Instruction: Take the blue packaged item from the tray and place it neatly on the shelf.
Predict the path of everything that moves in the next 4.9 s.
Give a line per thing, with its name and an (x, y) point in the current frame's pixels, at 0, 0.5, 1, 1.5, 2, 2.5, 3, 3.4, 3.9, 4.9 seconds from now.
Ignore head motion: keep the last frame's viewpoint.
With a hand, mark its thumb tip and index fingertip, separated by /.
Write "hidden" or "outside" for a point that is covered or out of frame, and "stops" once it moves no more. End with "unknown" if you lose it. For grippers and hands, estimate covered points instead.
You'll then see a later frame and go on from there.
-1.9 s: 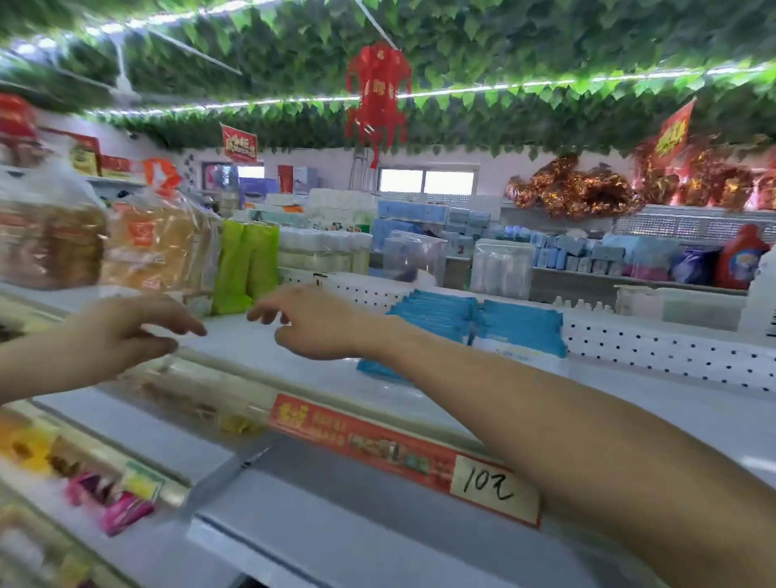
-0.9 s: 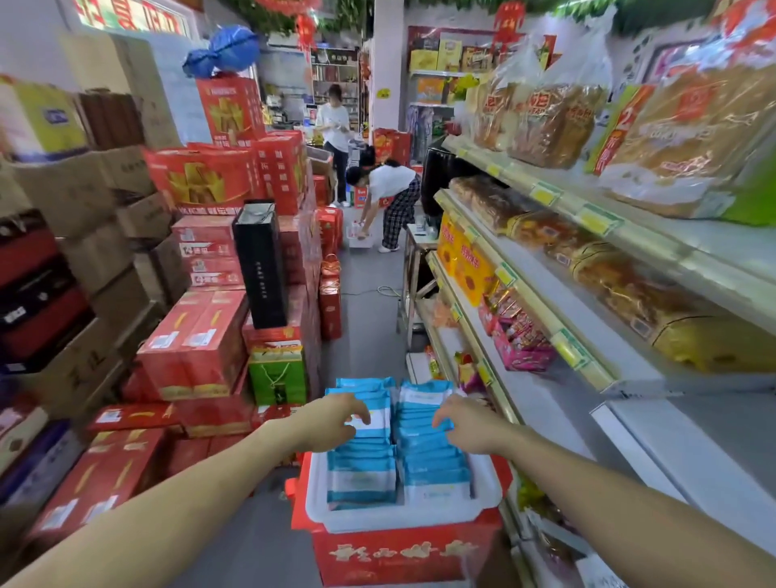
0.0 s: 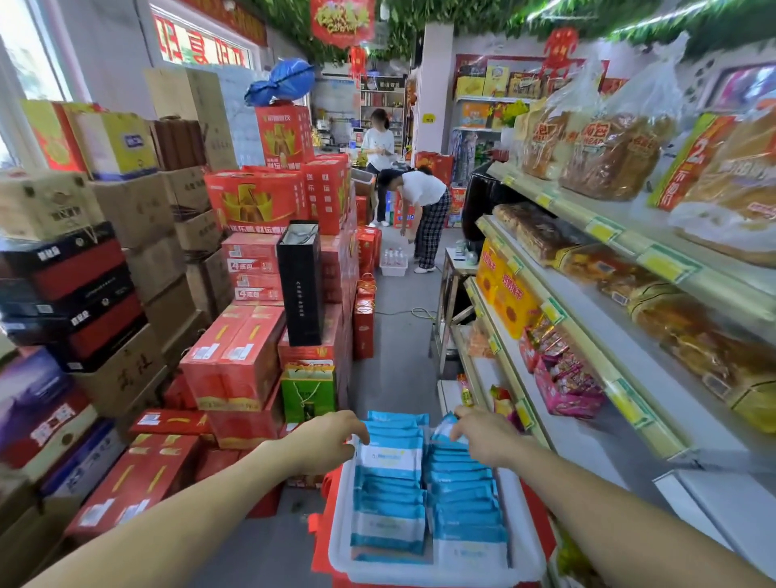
blue and white wipes packet: (449, 429) (493, 440) (516, 443) (521, 447) (590, 370) outside hidden hidden hidden hidden
blue and white wipes packet: (389, 457) (389, 457) (397, 460) (397, 460) (454, 346) outside hidden hidden hidden hidden
left hand: (349, 444)/(367, 442) (376, 447)/(393, 443) (383, 458)/(399, 460) (367, 459)/(400, 473) (436, 336)/(479, 351) outside unknown
right hand: (483, 437)/(455, 437) (507, 429)/(482, 438) (531, 440)/(501, 444) (534, 445)/(502, 437) (607, 371)/(566, 360) outside unknown

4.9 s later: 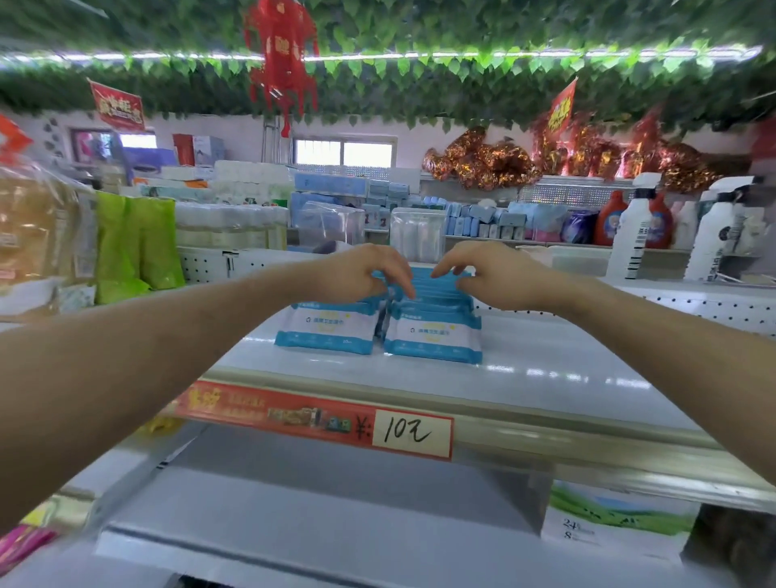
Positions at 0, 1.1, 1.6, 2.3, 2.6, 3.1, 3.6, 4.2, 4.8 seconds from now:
blue and white wipes packet: outside outside outside outside outside outside outside outside (71, 313)
left hand: (377, 288)/(411, 298) outside outside outside outside outside outside outside outside
right hand: (460, 281)/(433, 276) outside outside outside outside outside outside outside (127, 309)/(81, 314)

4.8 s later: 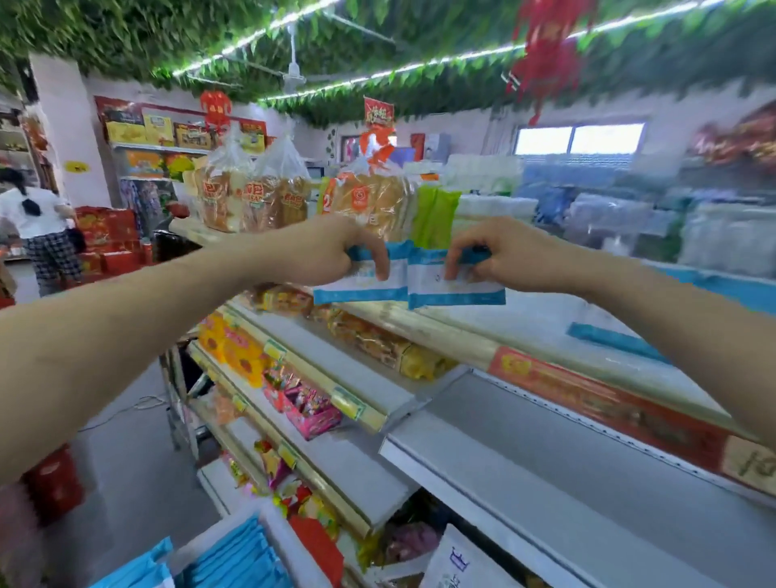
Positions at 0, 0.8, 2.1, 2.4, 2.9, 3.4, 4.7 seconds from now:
blue and white wipes packet: (455, 278) outside outside hidden hidden hidden hidden
blue and white wipes packet: (361, 275) outside outside outside outside stops
left hand: (351, 265)/(384, 277) outside outside outside outside (694, 265)/(720, 260) outside
right hand: (474, 280)/(452, 279) outside outside outside outside (774, 275)/(736, 267) outside

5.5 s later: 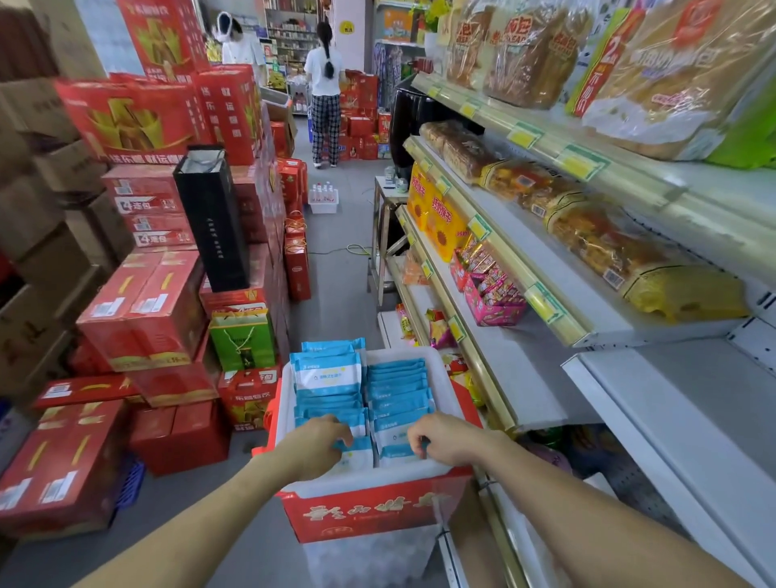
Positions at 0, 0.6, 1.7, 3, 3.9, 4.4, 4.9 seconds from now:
blue and white wipes packet: (400, 438) (404, 429) (528, 263) hidden hidden hidden hidden
blue and white wipes packet: (349, 457) (346, 446) (394, 253) hidden hidden hidden hidden
left hand: (336, 447)/(351, 441) (324, 453)/(353, 461) (387, 235)/(420, 245) unknown
right hand: (440, 444)/(423, 456) (422, 420)/(397, 424) (547, 259)/(506, 266) unknown

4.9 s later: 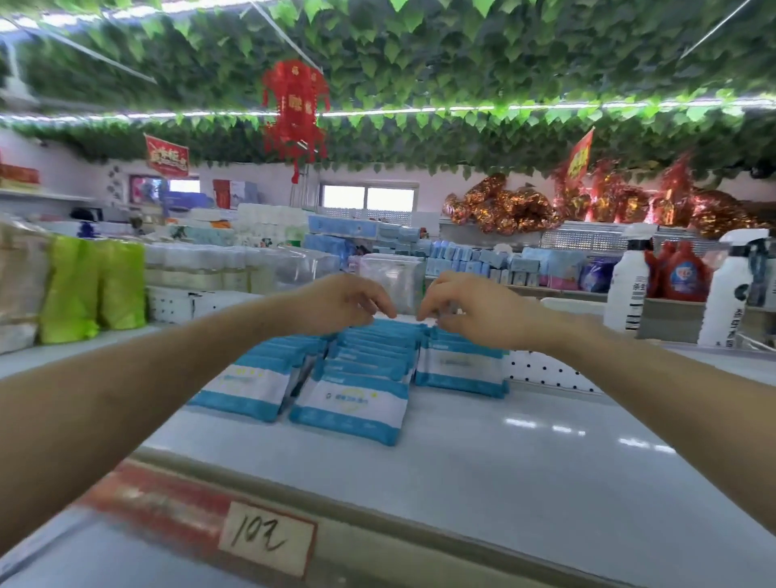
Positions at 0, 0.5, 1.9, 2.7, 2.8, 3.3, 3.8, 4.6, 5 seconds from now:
blue and white wipes packet: outside outside outside outside outside outside outside (296, 329) (480, 368)
blue and white wipes packet: hidden hidden hidden outside outside outside outside (151, 318) (325, 334)
left hand: (369, 317)/(393, 317) outside unknown
right hand: (438, 320)/(420, 321) outside outside outside outside outside outside (339, 341)/(305, 320) (488, 370)/(454, 362)

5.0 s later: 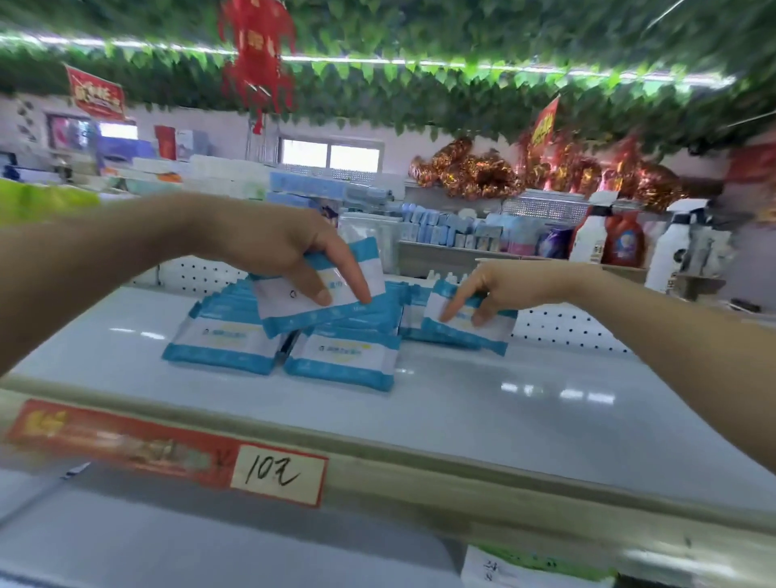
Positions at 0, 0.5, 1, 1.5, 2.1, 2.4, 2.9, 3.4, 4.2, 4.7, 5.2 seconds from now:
blue and white wipes packet: (469, 318) (452, 323) (461, 328) (461, 328) hidden hidden hidden hidden hidden hidden hidden
blue and white wipes packet: (320, 287) (322, 291) (392, 278) (447, 315) (434, 328) (436, 329) (436, 329) hidden hidden hidden hidden
left hand: (336, 296)/(372, 293) (345, 297)/(377, 294) (409, 283)/(439, 283) (455, 317)/(478, 326) (449, 302)/(461, 309) (415, 255)/(432, 263) outside/(24, 279) unknown
right hand: (469, 322)/(439, 315) (447, 322)/(420, 316) (490, 283)/(457, 279) (564, 291)/(535, 285) (566, 283)/(538, 280) (510, 275)/(479, 269) (207, 289)/(166, 293) outside outside outside outside

